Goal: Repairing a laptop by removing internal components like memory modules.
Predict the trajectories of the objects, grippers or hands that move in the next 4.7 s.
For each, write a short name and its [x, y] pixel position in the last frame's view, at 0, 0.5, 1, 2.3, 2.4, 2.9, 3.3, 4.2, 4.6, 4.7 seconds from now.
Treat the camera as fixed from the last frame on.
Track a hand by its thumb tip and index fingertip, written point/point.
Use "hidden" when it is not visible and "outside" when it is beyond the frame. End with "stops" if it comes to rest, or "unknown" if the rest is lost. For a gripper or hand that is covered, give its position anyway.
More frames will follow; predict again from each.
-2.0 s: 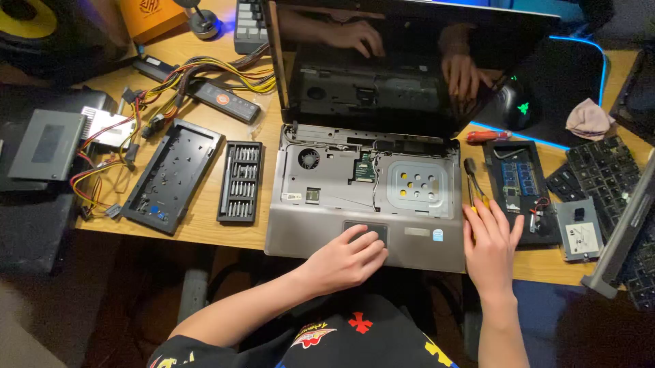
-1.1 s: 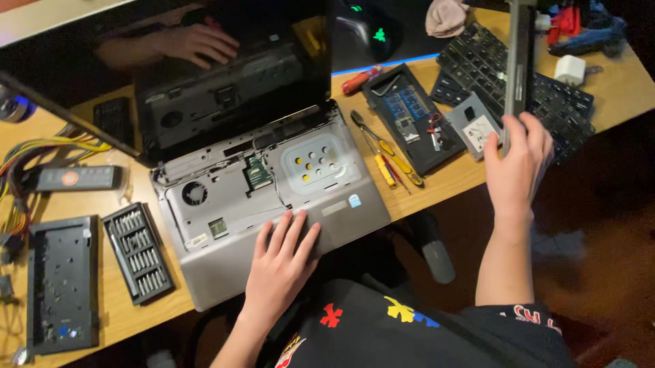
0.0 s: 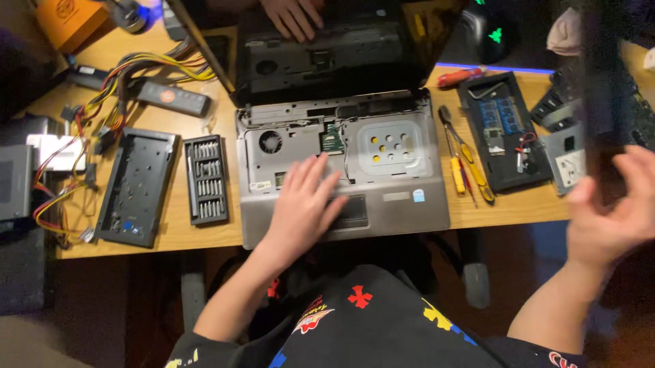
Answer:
long grey laptop switch cover panel: [604, 87] [336, 125] [346, 132] [330, 121] [329, 121] stops
yellow and blue screwdriver: [456, 172] hidden hidden [471, 161] [469, 148] [434, 101] [392, 130] [387, 142] stops
left hand: [343, 199]/[335, 172] [330, 178]/[326, 163] [333, 138]/[327, 109] [321, 125]/[312, 104] [322, 126]/[312, 103] [320, 126]/[311, 105] [323, 128]/[313, 106] [328, 176]/[318, 156] [371, 264]/[370, 210] [359, 247]/[376, 214]
right hand: [584, 179]/[616, 162] [414, 147]/[405, 133] [403, 147]/[395, 128] [460, 162]/[472, 161] [466, 148]/[474, 138] [418, 113]/[410, 112] [375, 137]/[371, 139] [370, 144]/[365, 147] [374, 148]/[368, 147] [375, 149]/[370, 149]

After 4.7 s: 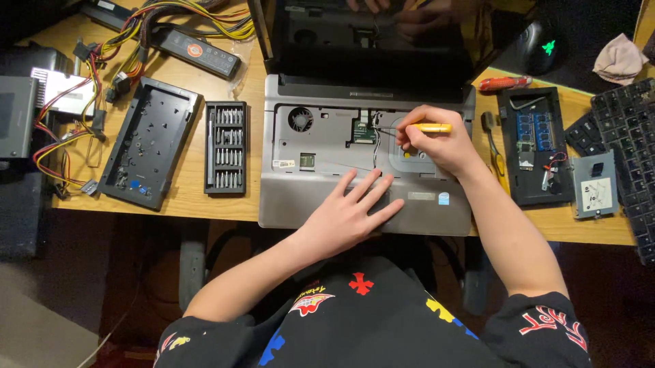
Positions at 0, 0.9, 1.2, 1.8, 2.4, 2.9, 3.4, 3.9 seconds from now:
yellow and blue screwdriver: [425, 128] [424, 134] [421, 133] [415, 133] [465, 112] [391, 145] stops
right hand: [408, 130]/[401, 129] [407, 135]/[401, 133] [403, 136]/[398, 134] [397, 137]/[390, 134] [437, 106]/[431, 124] [399, 145]/[366, 123] [396, 149]/[367, 120] [403, 142]/[367, 120]

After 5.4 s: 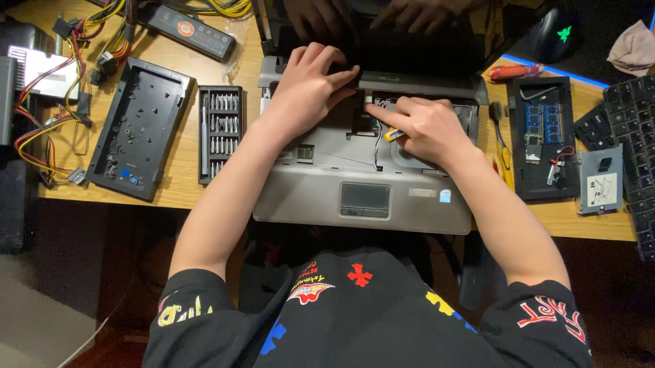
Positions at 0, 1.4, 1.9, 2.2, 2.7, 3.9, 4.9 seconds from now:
left hand: [351, 94]/[356, 68] [341, 90]/[350, 67] [336, 103]/[351, 79] [339, 99]/[348, 78] [339, 100]/[349, 80] [337, 104]/[348, 87] [336, 109]/[347, 92]
right hand: [399, 132]/[369, 107] [397, 132]/[372, 105] [400, 131]/[371, 105] [403, 129]/[378, 108] [404, 133]/[376, 112] [402, 135]/[374, 105] [374, 128]/[371, 112]

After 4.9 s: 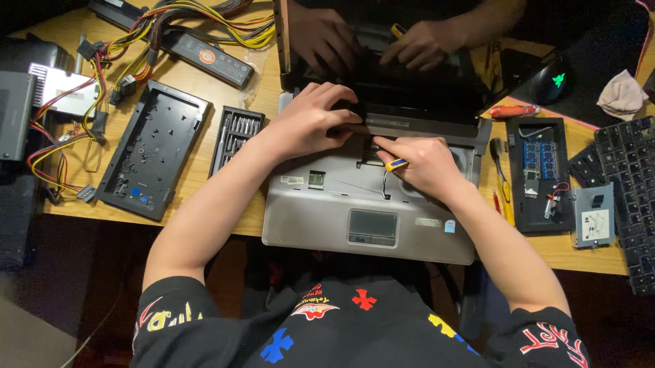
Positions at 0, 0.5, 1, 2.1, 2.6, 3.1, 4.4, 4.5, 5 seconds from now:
yellow and blue screwdriver: [396, 164] [394, 165] [465, 146] [431, 153] [422, 157] [446, 154] [439, 152] [451, 141] [437, 138]
left hand: [344, 136]/[357, 121] [348, 143]/[371, 130] [348, 145]/[371, 132] [348, 148]/[370, 135] stops
right hand: [380, 156]/[377, 141] [383, 150]/[378, 137] [457, 138]/[435, 141] [409, 149]/[406, 152] [399, 157]/[396, 151] [422, 142]/[411, 146] [421, 141]/[405, 134] [434, 127]/[416, 140] [416, 130]/[404, 138]

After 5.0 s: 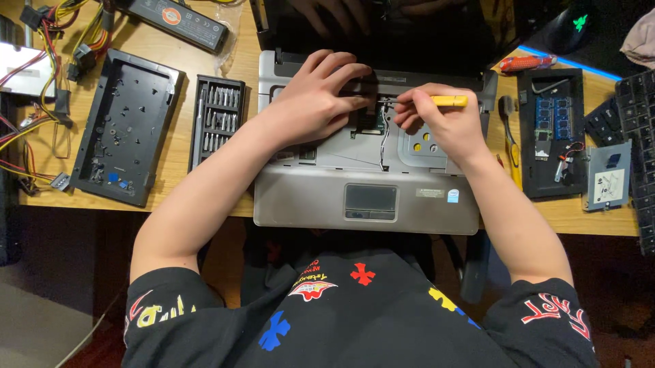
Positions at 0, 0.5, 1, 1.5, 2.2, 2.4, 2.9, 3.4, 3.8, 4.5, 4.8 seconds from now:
yellow and blue screwdriver: [440, 100] [437, 103] [445, 100] [435, 110] [433, 116] [425, 116] [428, 115] [427, 115] [426, 115] [442, 114] [445, 109]
right hand: [416, 92]/[402, 102] [413, 94]/[399, 105] [419, 94]/[406, 104] [410, 108]/[401, 111] [407, 115]/[396, 115] [401, 118]/[391, 113] [401, 116]/[391, 116] [402, 120]/[390, 117] [400, 118]/[392, 118] [414, 104]/[405, 122] [419, 97]/[405, 111]

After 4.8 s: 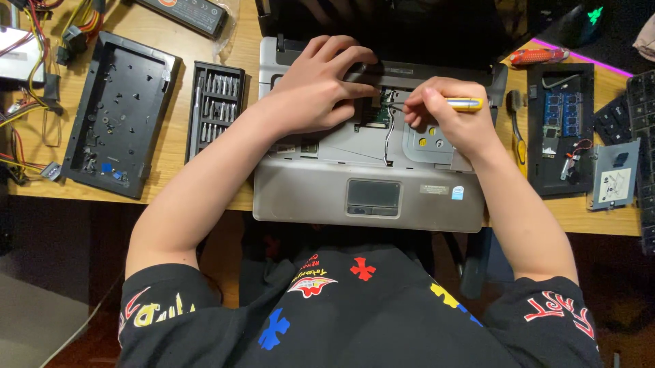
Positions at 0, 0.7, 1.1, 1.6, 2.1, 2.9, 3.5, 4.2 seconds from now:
yellow and blue screwdriver: [453, 104] [470, 104] [468, 191] [445, 210] stops
left hand: [347, 106]/[372, 93] [346, 105]/[373, 91] [355, 148]/[358, 127] [371, 140]/[370, 102] [367, 136]/[369, 102] [372, 129]/[369, 89] [373, 129]/[369, 92] [367, 121]/[361, 103]
right hand: [427, 91]/[412, 106] [440, 91]/[423, 103] [437, 176]/[434, 174] [420, 196]/[417, 195] stops

